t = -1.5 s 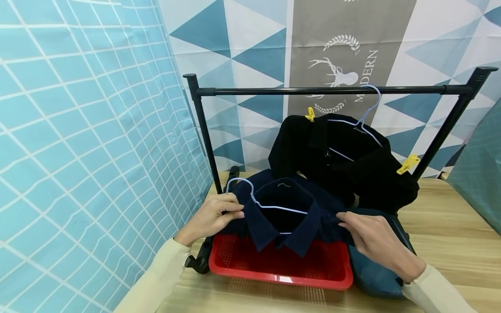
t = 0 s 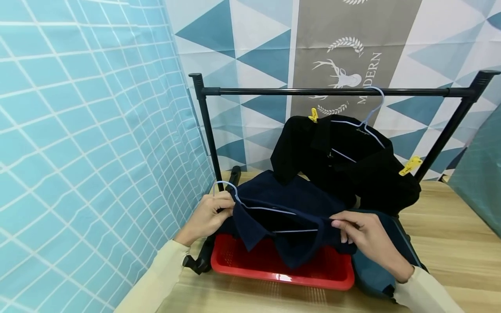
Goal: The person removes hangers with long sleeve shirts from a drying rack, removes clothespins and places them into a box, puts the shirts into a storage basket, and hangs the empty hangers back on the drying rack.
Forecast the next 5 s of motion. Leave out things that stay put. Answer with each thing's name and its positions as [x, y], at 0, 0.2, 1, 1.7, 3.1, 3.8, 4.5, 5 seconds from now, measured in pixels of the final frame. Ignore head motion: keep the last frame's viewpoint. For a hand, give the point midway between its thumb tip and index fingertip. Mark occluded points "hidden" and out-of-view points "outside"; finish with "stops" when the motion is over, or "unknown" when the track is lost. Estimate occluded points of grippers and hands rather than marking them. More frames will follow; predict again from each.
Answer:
light blue wire hanger: [250, 210] [251, 209] [253, 208] [253, 208] [250, 205] [256, 210] [259, 211] [261, 211]
left hand: [229, 213] [230, 212] [235, 208] [233, 208] [231, 209] [235, 208] [238, 209] [241, 210]

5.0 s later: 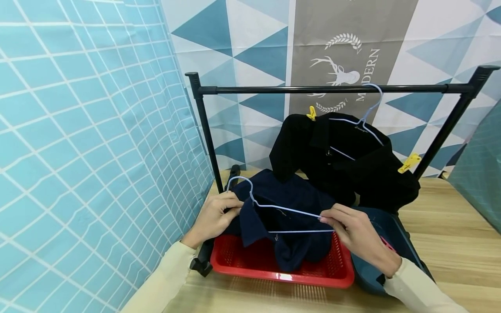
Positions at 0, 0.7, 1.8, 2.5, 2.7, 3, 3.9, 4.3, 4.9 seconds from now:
light blue wire hanger: [260, 210] [276, 209] [304, 204] [316, 203] [321, 202] [327, 200] [328, 188] [328, 188] [333, 185]
left hand: [239, 209] [239, 212] [235, 219] [233, 223] [233, 224] [232, 226] [232, 237] [221, 231] [212, 238]
right hand: [321, 223] [342, 223] [372, 218] [383, 214] [387, 215] [393, 214] stops

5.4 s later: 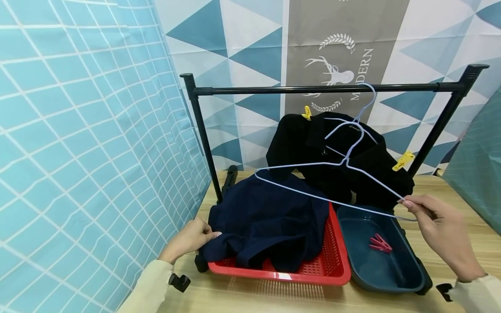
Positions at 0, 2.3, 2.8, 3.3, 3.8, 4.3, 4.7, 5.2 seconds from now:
light blue wire hanger: [343, 176] hidden hidden [416, 133] [415, 136] [414, 140] stops

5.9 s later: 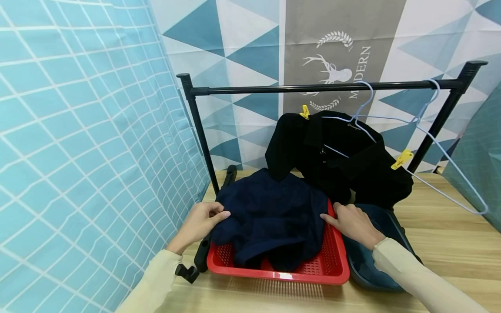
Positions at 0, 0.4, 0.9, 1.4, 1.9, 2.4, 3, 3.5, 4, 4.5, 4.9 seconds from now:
left hand: [220, 220] [231, 231] [223, 198] [222, 198] [221, 199] [225, 189] [235, 232] [226, 195] [224, 196] [224, 181] [235, 214]
right hand: [328, 219] [327, 216] [320, 201] [318, 200] [312, 193] [313, 192] [311, 239] [311, 195] [311, 195] [308, 183] [308, 201]

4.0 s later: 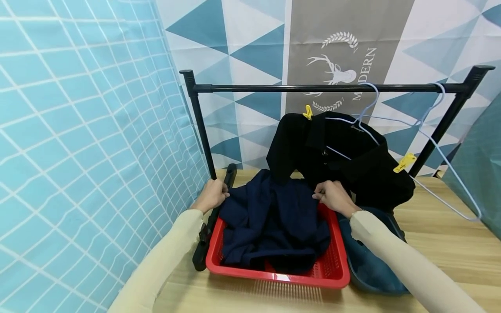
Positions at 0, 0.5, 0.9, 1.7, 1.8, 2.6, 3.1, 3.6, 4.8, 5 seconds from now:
left hand: [224, 195] [224, 180] [235, 214] [232, 247] [233, 247] [243, 195] [249, 194] [248, 186] [236, 198] [243, 201]
right hand: [312, 196] [310, 184] [309, 202] [310, 220] [310, 217] [306, 192] [307, 193] [306, 179] [308, 207] [300, 195]

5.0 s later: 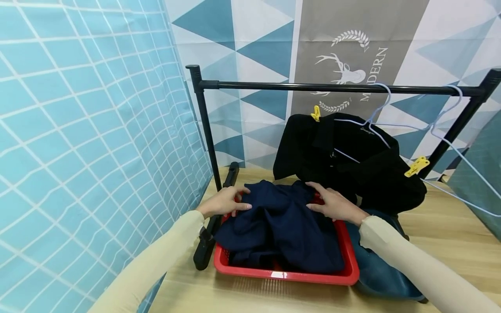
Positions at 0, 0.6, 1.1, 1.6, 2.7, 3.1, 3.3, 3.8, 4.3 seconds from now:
navy blue long sleeve shirt: [279, 227] [282, 227] [284, 237] stops
left hand: [246, 201] [241, 222] [241, 264] [247, 258] [254, 251] [249, 260] [250, 255] [233, 236] [217, 234]
right hand: [305, 196] [306, 208] [316, 274] [314, 274] [305, 240] [308, 269] [308, 268] [318, 243] [339, 224]

